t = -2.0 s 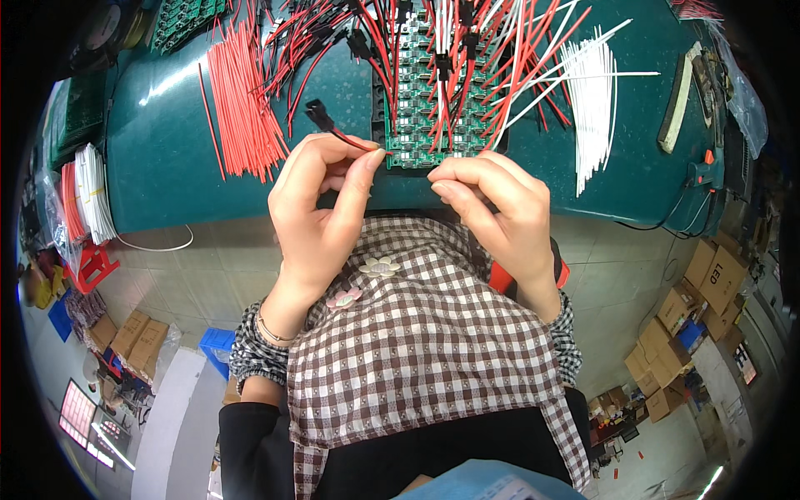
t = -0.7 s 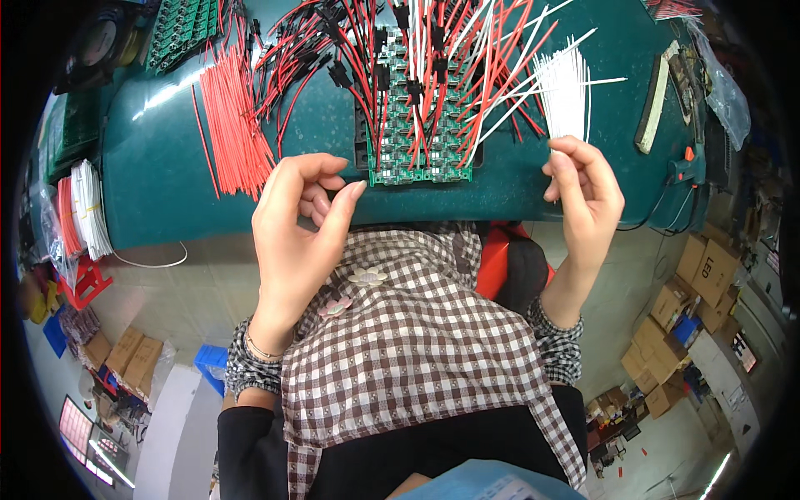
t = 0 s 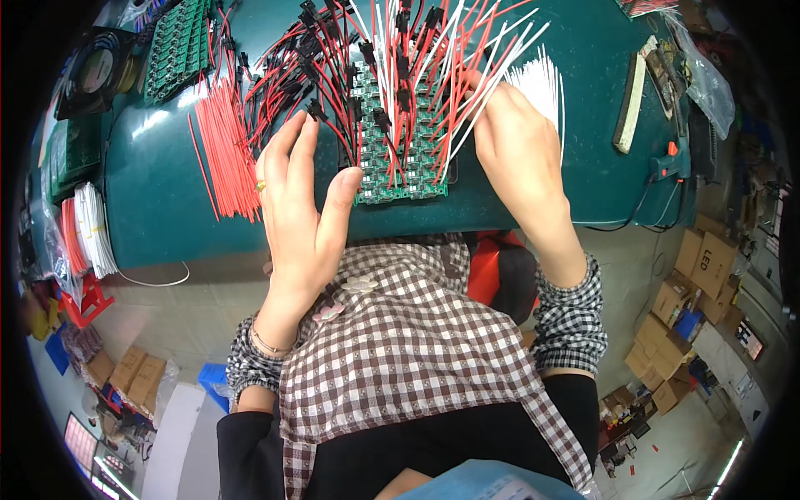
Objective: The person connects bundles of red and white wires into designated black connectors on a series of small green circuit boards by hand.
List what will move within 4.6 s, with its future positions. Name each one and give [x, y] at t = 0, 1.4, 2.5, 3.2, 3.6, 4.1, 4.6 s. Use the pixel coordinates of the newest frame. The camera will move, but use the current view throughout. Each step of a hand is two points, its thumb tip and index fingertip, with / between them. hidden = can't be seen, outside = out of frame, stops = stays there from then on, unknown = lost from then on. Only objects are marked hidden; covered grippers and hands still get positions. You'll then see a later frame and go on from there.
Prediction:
green circuit board panel with wires: [402, 130] [385, 126] outside outside outside outside outside
left hand: [355, 172]/[309, 122] [362, 214]/[328, 153] [406, 35]/outside outside outside [214, 40]/[160, 23] [209, 53]/[136, 34]
right hand: [482, 107]/[470, 81] [434, 69]/[434, 59] outside outside outside outside [481, 55]/[470, 37]

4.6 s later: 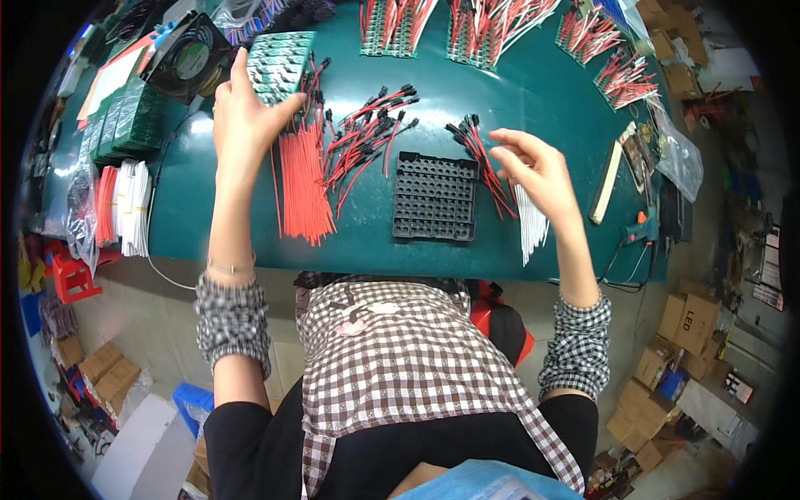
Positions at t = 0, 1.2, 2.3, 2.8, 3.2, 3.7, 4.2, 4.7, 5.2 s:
green circuit board panel: [278, 67] [452, 191] stops
bunch of red wires: hidden hidden hidden [272, 184] [246, 187] [305, 207] [384, 113] [406, 127] [410, 129]
bunch of white wires: hidden hidden [554, 203] [561, 202] [578, 196] [618, 210] [541, 152] [519, 164] [514, 166]
left hand: [302, 98]/[246, 49] [411, 237]/[403, 183] [288, 198]/[265, 179] [273, 191]/[269, 200] [251, 197]/[252, 195] [329, 198]/[330, 179] [411, 143]/[412, 130] [426, 160]/[421, 150] [431, 158]/[426, 150]
right hand: [497, 149]/[490, 135] [514, 176]/[523, 170] [557, 208]/[566, 214] [553, 212]/[550, 215] [571, 200]/[565, 200] [601, 204]/[602, 197] [522, 162]/[513, 154] [484, 171]/[483, 163] [478, 171]/[477, 162]

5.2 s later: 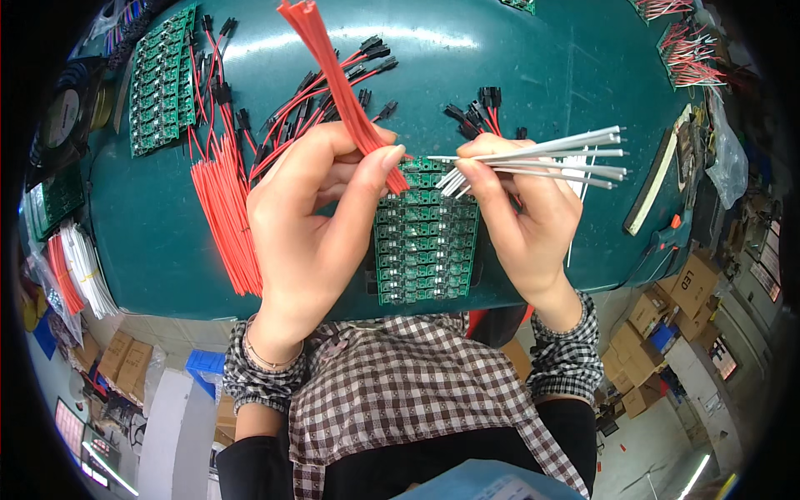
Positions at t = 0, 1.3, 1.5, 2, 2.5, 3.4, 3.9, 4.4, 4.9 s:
bunch of red wires: [349, 105] [363, 111] [366, 112] [362, 113] [364, 117] [371, 117] [377, 115] [385, 121] [385, 127]
bunch of white wires: [531, 160] [537, 159] [536, 162] [527, 167] [527, 164] [522, 161] [500, 126] [529, 161] [519, 160]
left hand: [388, 156]/[381, 139] [386, 163]/[381, 140] [390, 171]/[379, 158] [391, 173]/[386, 162] [393, 170]/[386, 160] [395, 170]/[388, 157] [396, 165]/[392, 154] [392, 178]/[385, 163] [396, 188]/[389, 175]
right hand: [471, 163]/[470, 149] [490, 165]/[478, 159] [471, 172]/[475, 157] [466, 173]/[472, 156] [466, 172]/[470, 157] [460, 173]/[464, 157] [463, 163]/[471, 117] [460, 178]/[472, 169] [455, 182]/[465, 170]

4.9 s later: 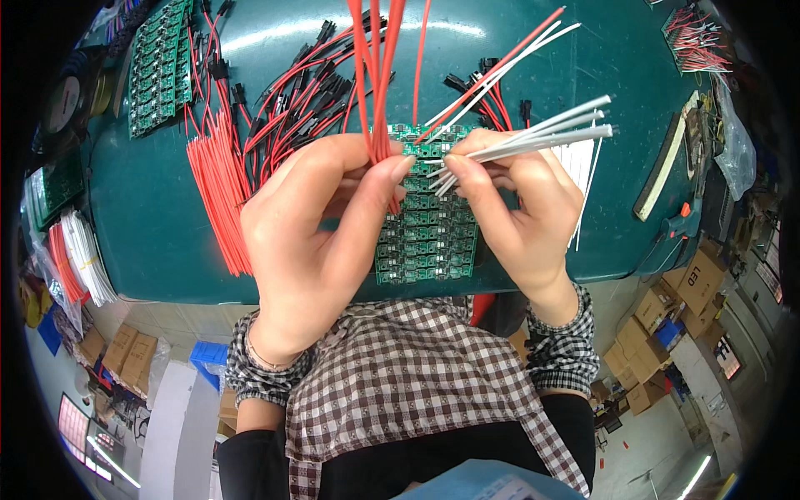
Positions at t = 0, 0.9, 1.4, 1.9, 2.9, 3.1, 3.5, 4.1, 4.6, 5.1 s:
bunch of red wires: [378, 106] [391, 101] [367, 104] [376, 116] [412, 105] [403, 101] [391, 92] [416, 109] [382, 99] [406, 110]
bunch of white wires: [522, 141] [497, 115] [530, 143] [493, 124] [537, 151] [518, 129] [463, 117] [452, 235] [517, 125] [505, 126]
left hand: [390, 171]/[383, 157] [401, 157]/[392, 146] [381, 165]/[377, 140] [396, 174]/[381, 163] [402, 161]/[403, 144] [401, 156]/[399, 140] [408, 139]/[399, 133] [414, 177]/[413, 153] [396, 148]/[392, 124] [395, 146]/[393, 125]
right hand: [454, 164]/[465, 152] [459, 157]/[469, 111] [458, 168]/[473, 157] [442, 167]/[458, 138] [459, 170]/[477, 156] [452, 166]/[469, 151] [431, 171]/[439, 153] [424, 211]/[436, 196] [460, 164]/[476, 152] [452, 164]/[464, 149]

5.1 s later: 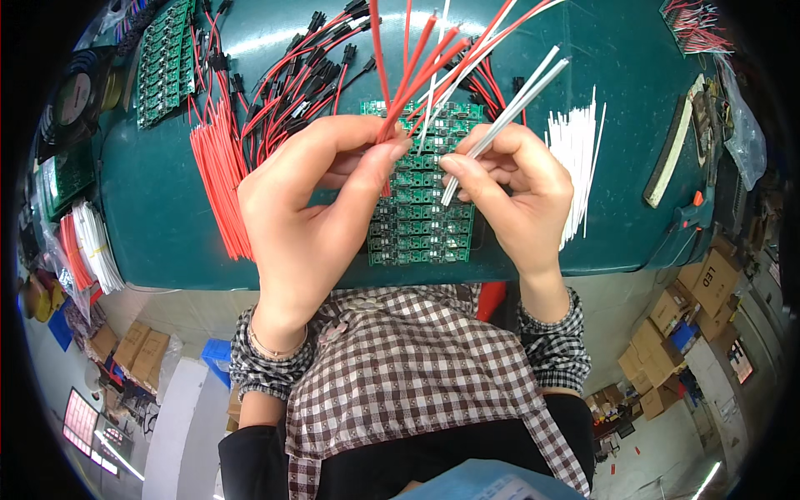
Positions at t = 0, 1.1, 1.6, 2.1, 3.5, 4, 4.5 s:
bunch of red wires: [395, 110] [385, 115] [369, 116] [370, 115] [377, 120] [365, 132] [376, 132]
bunch of white wires: [500, 122] [526, 153] [520, 157] [502, 147] [509, 121] [512, 135] [495, 140]
left hand: [385, 147]/[383, 125] [384, 151]/[380, 129] [384, 174]/[370, 167] [387, 171]/[374, 160] [389, 170]/[377, 157] [390, 182]/[377, 177] [392, 181]/[377, 174]
right hand: [447, 163]/[459, 147] [443, 170]/[463, 154] [443, 169]/[459, 153] [432, 173]/[452, 145] [446, 150]/[468, 136] [442, 165]/[468, 151] [427, 174]/[451, 156]

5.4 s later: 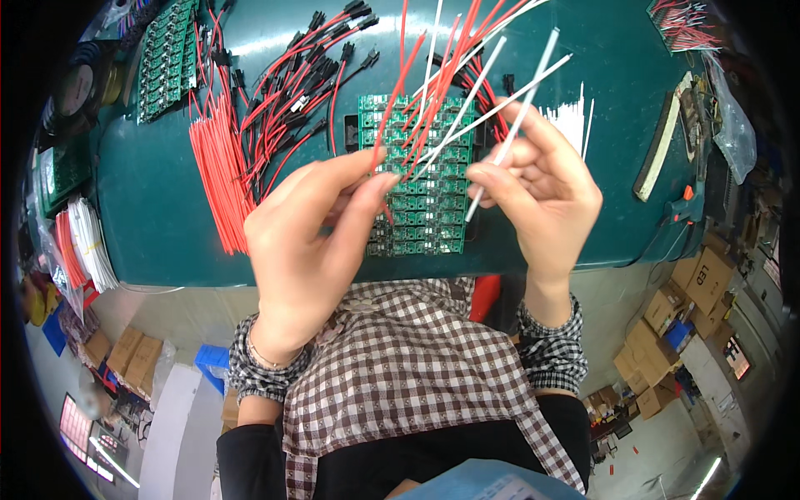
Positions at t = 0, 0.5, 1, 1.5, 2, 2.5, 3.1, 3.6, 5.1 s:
bunch of red wires: [382, 131] [221, 209] hidden hidden hidden hidden hidden hidden hidden
bunch of white wires: [512, 130] [579, 173] hidden hidden hidden hidden hidden hidden hidden
red-black lead with black connector: hidden hidden [310, 25] outside [260, 144] [339, 212] [279, 100] [274, 117] [338, 60]
red-black lead with black connector: hidden hidden hidden [492, 79] [572, 79] [470, 223] [515, 194] [498, 190] [535, 173]
left hand: [377, 185]/[369, 158] [217, 205]/[207, 202] [307, 32]/[299, 12] [277, 2]/[271, 4] [286, 147]/[284, 145] [374, 234]/[378, 210] [321, 109]/[318, 100] [316, 121]/[313, 102] [349, 148]/[336, 129]
right hand: [470, 174]/[500, 104] [567, 182]/[584, 158] [508, 84]/[524, 74] [478, 67]/[493, 70] [568, 84]/[572, 72] [428, 227]/[410, 229] [482, 181]/[460, 184] [467, 179]/[449, 185] [539, 155]/[503, 146]

